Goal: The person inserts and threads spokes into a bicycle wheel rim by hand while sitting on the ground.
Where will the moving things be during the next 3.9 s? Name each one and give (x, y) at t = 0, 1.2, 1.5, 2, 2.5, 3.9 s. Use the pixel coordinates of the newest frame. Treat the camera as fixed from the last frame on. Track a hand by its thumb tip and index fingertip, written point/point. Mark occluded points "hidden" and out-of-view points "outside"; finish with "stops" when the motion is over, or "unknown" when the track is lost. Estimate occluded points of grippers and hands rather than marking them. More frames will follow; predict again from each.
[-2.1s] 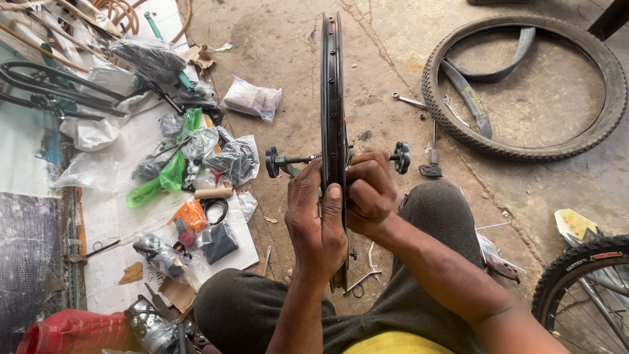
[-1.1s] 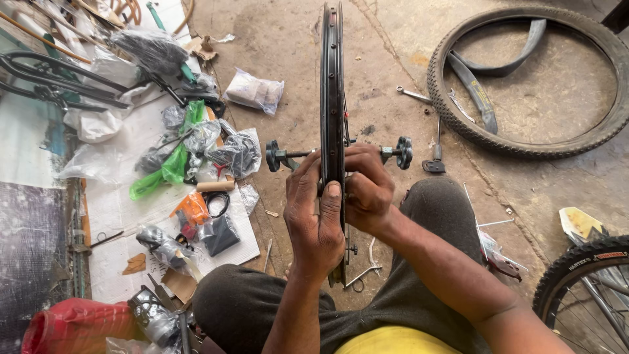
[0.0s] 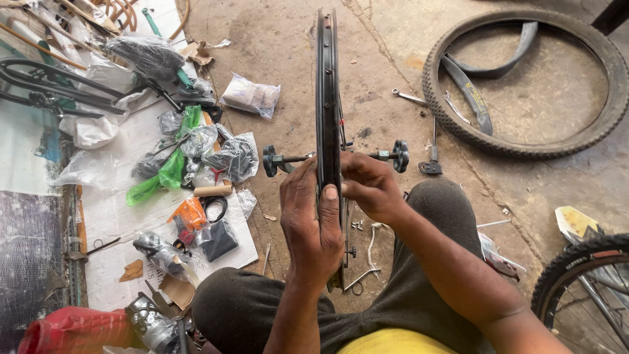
small round metal spoke wrench: hidden hidden hidden (361, 144) (349, 168) hidden
left hand: (328, 187)/(322, 161) (334, 188)/(328, 159) (333, 183)/(327, 159) (338, 185)/(330, 157) (334, 185)/(319, 158) (308, 186)/(311, 157)
right hand: (340, 189)/(331, 179) (327, 184)/(349, 191) (348, 191)/(336, 182) (362, 151)/(359, 145) (350, 177)/(336, 163) (346, 206)/(339, 197)

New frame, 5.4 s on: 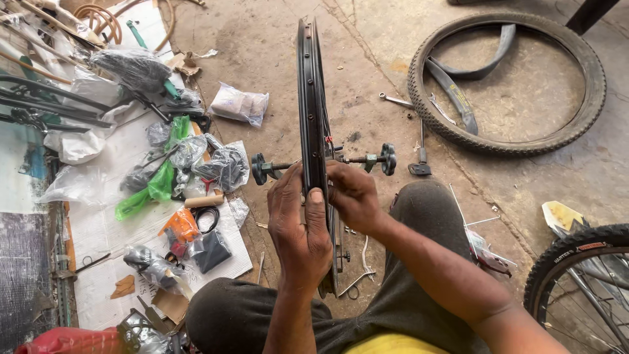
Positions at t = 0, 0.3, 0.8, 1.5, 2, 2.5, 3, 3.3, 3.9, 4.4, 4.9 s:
small round metal spoke wrench: hidden hidden hidden hidden hidden hidden (331, 171) (334, 183) (339, 210) (335, 206) (330, 203)
left hand: (313, 195)/(304, 168) (312, 196)/(297, 166) (313, 196)/(305, 169) (307, 193)/(291, 165) (315, 195)/(307, 168) (289, 194)/(295, 166) (321, 196)/(312, 174) (311, 194)/(302, 164) (313, 200)/(305, 172) (313, 197)/(305, 168) (316, 199)/(306, 173)
right hand: (319, 189)/(311, 183) (325, 213)/(304, 171) (302, 189)/(325, 194) (325, 214)/(303, 165) (303, 186)/(323, 190) (325, 174)/(317, 173) (328, 175)/(326, 165) (328, 200)/(305, 181) (313, 211)/(329, 209) (322, 219)/(330, 201) (317, 208)/(306, 201)

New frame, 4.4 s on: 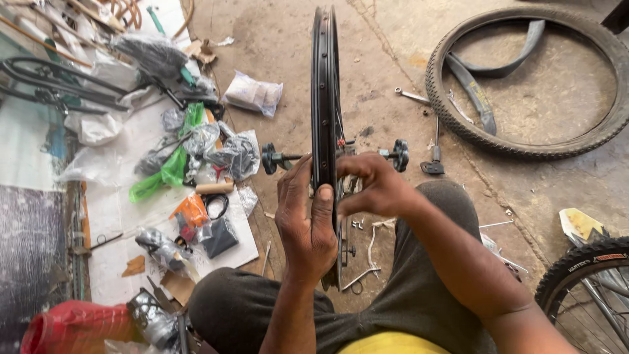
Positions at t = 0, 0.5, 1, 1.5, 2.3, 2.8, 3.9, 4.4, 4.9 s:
left hand: (324, 187)/(317, 157) (327, 190)/(318, 162) (327, 184)/(324, 160) (333, 183)/(323, 155) (330, 183)/(321, 160) (331, 183)/(319, 154) (332, 186)/(322, 160) (304, 181)/(309, 158) (327, 183)/(316, 161)
right hand: (332, 210)/(340, 192) (327, 198)/(317, 191) (345, 215)/(345, 206) (351, 182)/(327, 177) (333, 195)/(329, 187) (342, 175)/(321, 173) (326, 196)/(346, 198) (357, 196)/(329, 180) (322, 180)/(319, 170)

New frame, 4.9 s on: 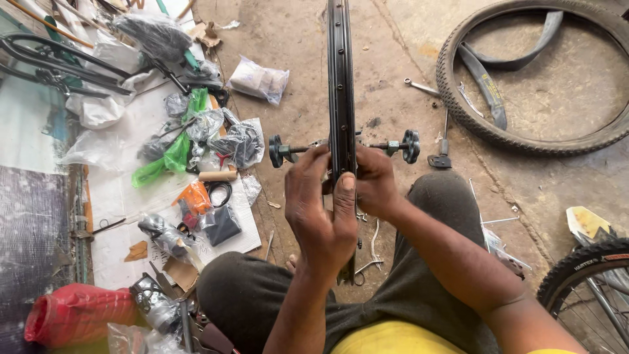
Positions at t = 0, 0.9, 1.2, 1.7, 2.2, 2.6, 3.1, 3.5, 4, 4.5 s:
small round metal spoke wrench: hidden hidden (358, 180) (353, 160) (356, 168) (358, 176) (361, 186) (380, 136) (370, 141) hidden
left hand: (341, 173)/(330, 151) (344, 175)/(333, 149) (339, 167)/(332, 148) (336, 187)/(329, 154) (330, 176)/(326, 148) (328, 175)/(322, 145) (341, 173)/(328, 145) (344, 173)/(341, 148) (343, 177)/(339, 154) (336, 174)/(325, 146)
right hand: (333, 172)/(330, 161) (364, 181)/(345, 166) (363, 175)/(350, 172) (353, 138)/(347, 137) (345, 173)/(332, 164) (343, 198)/(323, 154) (334, 178)/(356, 181) (383, 135)/(376, 133) (375, 154)/(366, 151) (346, 182)/(341, 171)

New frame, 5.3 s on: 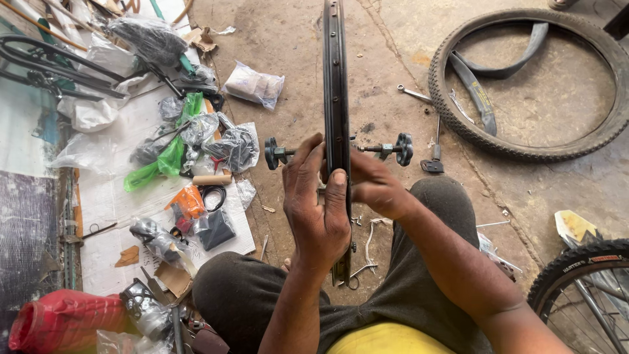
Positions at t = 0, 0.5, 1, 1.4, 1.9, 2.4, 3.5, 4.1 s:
left hand: (337, 173)/(325, 146) (342, 171)/(332, 143) (336, 174)/(330, 150) (334, 173)/(326, 149) (330, 175)/(322, 154) (327, 175)/(318, 153) (332, 176)/(327, 153) (316, 171)/(322, 153)
right hand: (348, 194)/(324, 161) (351, 174)/(328, 172) (349, 190)/(332, 168) (341, 185)/(334, 158) (318, 178)/(338, 179) (346, 197)/(341, 195) (337, 198)/(321, 172) (340, 182)/(339, 170)

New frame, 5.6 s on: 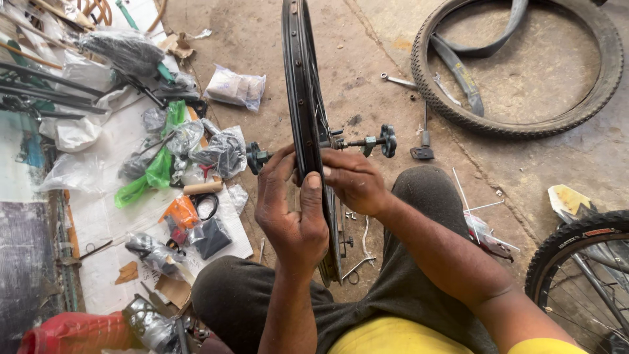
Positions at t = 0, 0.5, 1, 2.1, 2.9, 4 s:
right hand: (326, 175)/(302, 167) (325, 195)/(316, 180) (306, 183)/(307, 169) (317, 209)/(292, 185) (319, 194)/(315, 181) (318, 207)/(292, 152)

